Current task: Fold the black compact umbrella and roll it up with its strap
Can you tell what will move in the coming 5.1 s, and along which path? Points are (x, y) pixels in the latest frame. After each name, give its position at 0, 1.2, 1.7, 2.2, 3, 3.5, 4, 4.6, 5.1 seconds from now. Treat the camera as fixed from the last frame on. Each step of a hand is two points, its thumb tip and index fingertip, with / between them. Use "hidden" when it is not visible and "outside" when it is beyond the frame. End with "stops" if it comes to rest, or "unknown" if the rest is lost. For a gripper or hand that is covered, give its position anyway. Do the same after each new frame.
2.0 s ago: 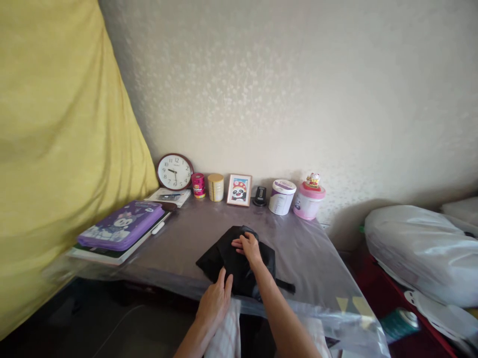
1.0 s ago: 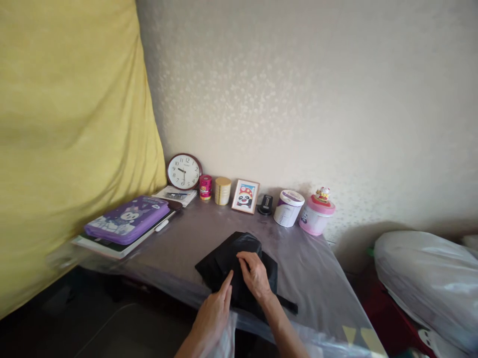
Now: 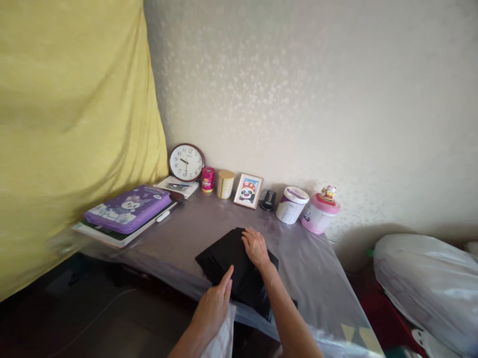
left hand: (230, 281)/(232, 267) (231, 284)/(231, 268) (230, 283)/(231, 268) (230, 282)/(232, 268) (230, 285)/(234, 276) (238, 302)/(231, 267) (231, 300)/(232, 272) (230, 301)/(229, 270) unknown
right hand: (245, 238)/(241, 234) (257, 294)/(250, 292) (280, 273)/(278, 269) (273, 265)/(270, 265) unknown

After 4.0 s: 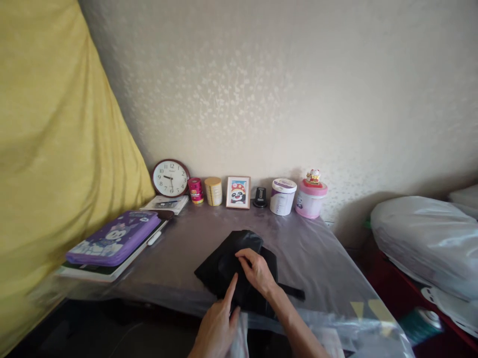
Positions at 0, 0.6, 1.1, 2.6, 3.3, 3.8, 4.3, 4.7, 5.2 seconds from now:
right hand: (242, 258)/(234, 256) (252, 237)/(247, 232) (226, 263)/(218, 264) (273, 257)/(272, 257) (262, 245)/(262, 246) (251, 244)/(253, 239) (246, 255)/(244, 248) (239, 262)/(236, 258) (233, 276)/(225, 274)

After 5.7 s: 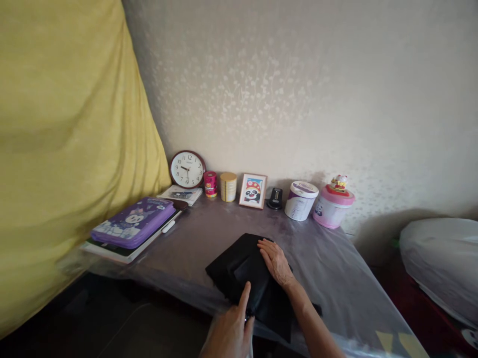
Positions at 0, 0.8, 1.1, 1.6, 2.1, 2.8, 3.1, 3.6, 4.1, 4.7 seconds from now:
left hand: (249, 316)/(248, 284) (249, 316)/(245, 286) (249, 315)/(246, 285) (250, 310)/(243, 283) (248, 313)/(244, 282) (249, 310)/(242, 283) (247, 308)/(241, 281) (247, 309)/(242, 281) (243, 315)/(241, 281) (240, 318)/(238, 286)
right hand: (261, 251)/(255, 245) (293, 259)/(290, 251) (298, 270)/(293, 265) (276, 290)/(268, 279) (297, 301)/(290, 293) (292, 273)/(289, 271) (291, 269)/(291, 272) (284, 271)/(286, 265) (278, 252)/(284, 247) (263, 246)/(271, 240)

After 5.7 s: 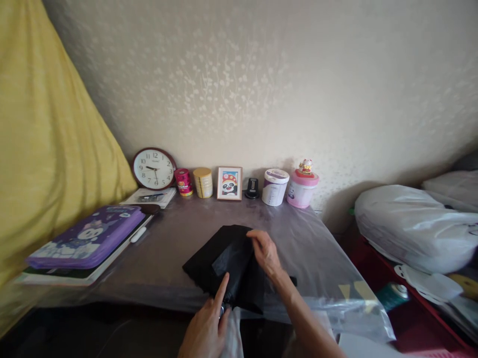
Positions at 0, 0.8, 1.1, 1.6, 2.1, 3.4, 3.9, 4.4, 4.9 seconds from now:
left hand: (225, 307)/(225, 276) (223, 304)/(219, 274) (225, 301)/(216, 273) (220, 291)/(209, 267) (217, 292)/(208, 267) (218, 302)/(219, 272) (218, 302)/(218, 272) (220, 301)/(216, 272) (219, 297)/(210, 270)
right hand: (255, 239)/(247, 235) (270, 236)/(264, 232) (268, 249)/(261, 246) (256, 264)/(248, 259) (242, 280)/(236, 271) (250, 286)/(242, 284) (267, 300)/(253, 281) (255, 271)/(248, 267) (248, 258)/(247, 255)

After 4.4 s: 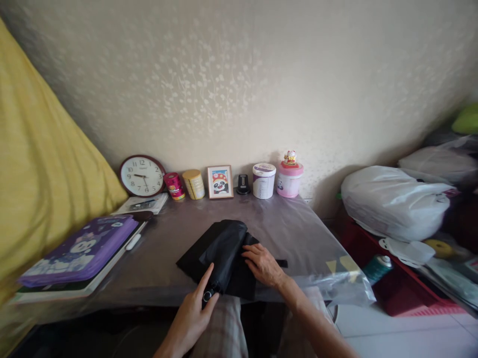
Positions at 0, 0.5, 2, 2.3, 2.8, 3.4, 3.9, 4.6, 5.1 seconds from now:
right hand: (249, 259)/(243, 256) (242, 249)/(242, 247) (245, 256)/(235, 255) (223, 246)/(216, 247) (215, 251)/(213, 252) (233, 242)/(227, 238) (251, 244)/(244, 241) (246, 243)/(243, 239) (247, 243)/(248, 238)

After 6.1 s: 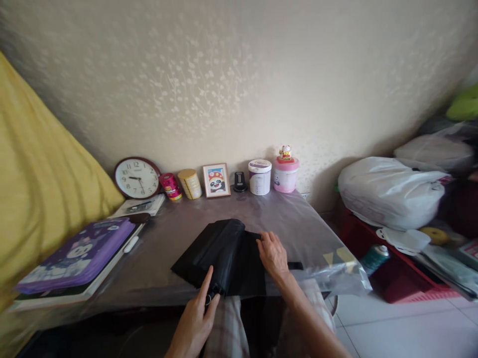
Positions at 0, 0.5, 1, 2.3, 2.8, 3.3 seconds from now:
right hand: (259, 241)/(257, 235) (236, 282)/(230, 285) (266, 241)/(262, 238) (228, 232)/(231, 227) (222, 240)/(222, 227) (221, 245)/(215, 241)

